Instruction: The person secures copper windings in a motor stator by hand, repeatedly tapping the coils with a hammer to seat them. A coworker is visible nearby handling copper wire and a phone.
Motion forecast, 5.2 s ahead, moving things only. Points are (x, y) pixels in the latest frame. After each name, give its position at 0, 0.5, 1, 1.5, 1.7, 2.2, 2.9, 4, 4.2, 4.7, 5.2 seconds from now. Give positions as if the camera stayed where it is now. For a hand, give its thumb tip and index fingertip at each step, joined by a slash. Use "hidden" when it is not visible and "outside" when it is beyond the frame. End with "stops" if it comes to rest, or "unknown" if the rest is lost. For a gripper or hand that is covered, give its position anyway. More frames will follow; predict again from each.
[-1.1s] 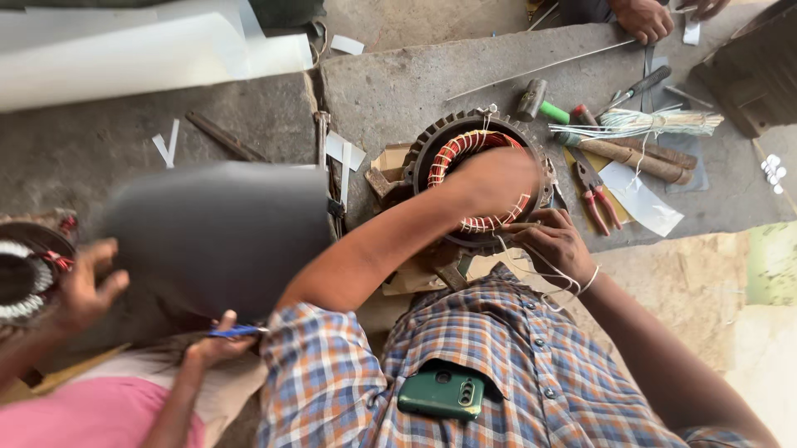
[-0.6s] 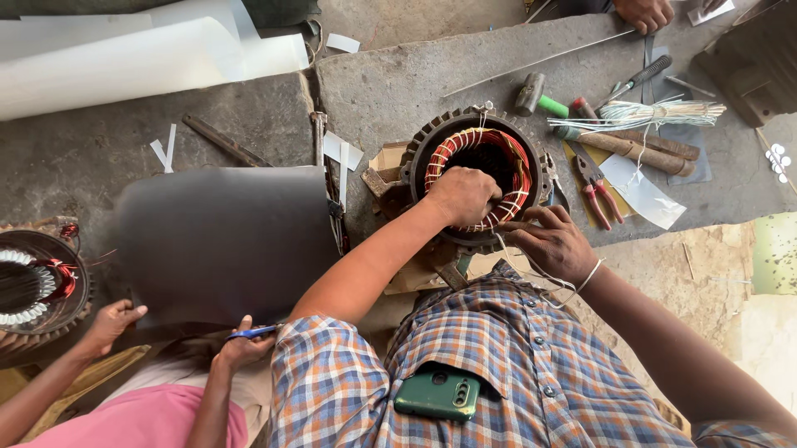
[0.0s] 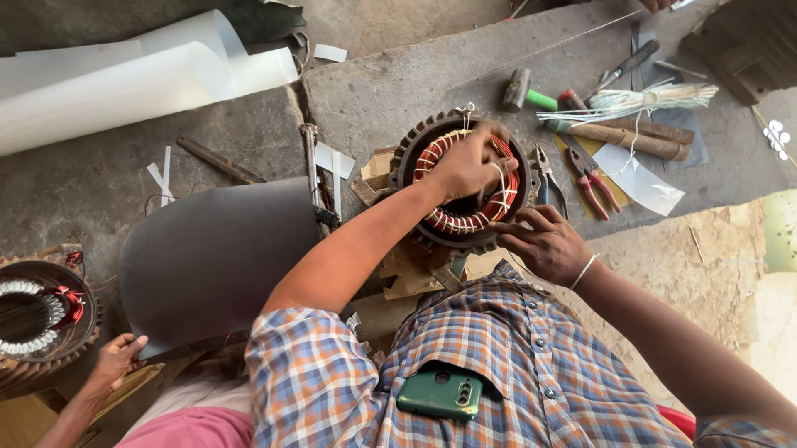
green-handled hammer: (527, 93) (527, 93) (527, 93) (527, 93) (527, 96) (576, 89) (522, 214) (528, 174) (613, 22) (494, 176) (477, 180)
white lacing string: (502, 182) (444, 158) (558, 210) (476, 214) (475, 219) (491, 201) (496, 184) (500, 212) (505, 217) (528, 228) (535, 229)
left hand: (506, 158)/(497, 132) (389, 81)/(399, 75) (533, 203)/(582, 163) (436, 205)/(438, 202) (437, 209)/(439, 209) (450, 192)/(449, 196) (466, 167)/(464, 181) (512, 246)/(512, 248) (514, 247)/(517, 242) (527, 260)/(532, 255) (529, 261)/(536, 254)
right hand: (511, 250)/(498, 239) (513, 253)/(503, 247) (545, 232)/(533, 229) (562, 161)/(562, 160) (514, 112)/(528, 72) (565, 113)/(570, 89) (538, 235)/(540, 229) (541, 188)/(533, 175) (540, 155)/(528, 151) (529, 189)/(541, 175) (505, 184)/(528, 182)

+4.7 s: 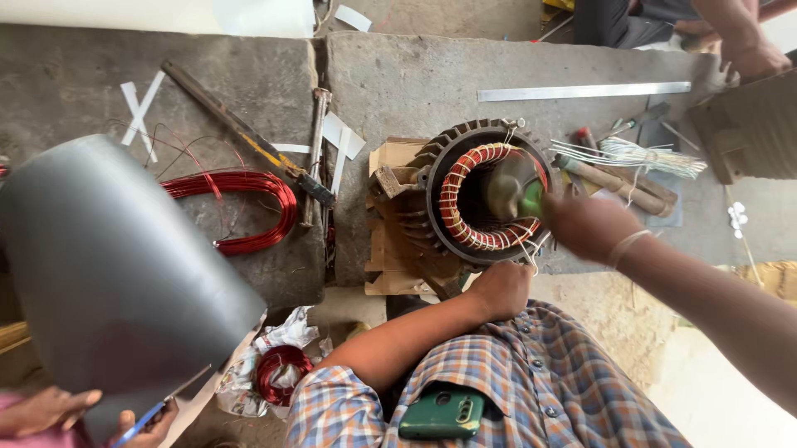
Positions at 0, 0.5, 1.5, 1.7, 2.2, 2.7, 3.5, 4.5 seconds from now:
green-handled hammer: (519, 195) (512, 199) (533, 191) (520, 218) (577, 271) (593, 168) (567, 192) (567, 192)
white lacing string: (528, 253) (535, 255) (524, 252) (520, 251) (514, 248) (500, 240) (558, 257) (534, 260)
left hand: (521, 285)/(525, 280) (524, 286)/(530, 281) (516, 283)/(518, 277) (516, 280)/(517, 276) (510, 271)/(510, 271) (486, 272)/(486, 271) (616, 324)/(612, 305) (496, 166)/(506, 159)
right hand: (544, 216)/(557, 204) (531, 208)/(550, 210) (539, 219)/(554, 235) (538, 242)/(549, 243) (557, 265)/(564, 252) (580, 181)/(583, 184) (500, 244)/(496, 235) (521, 263)/(514, 255)

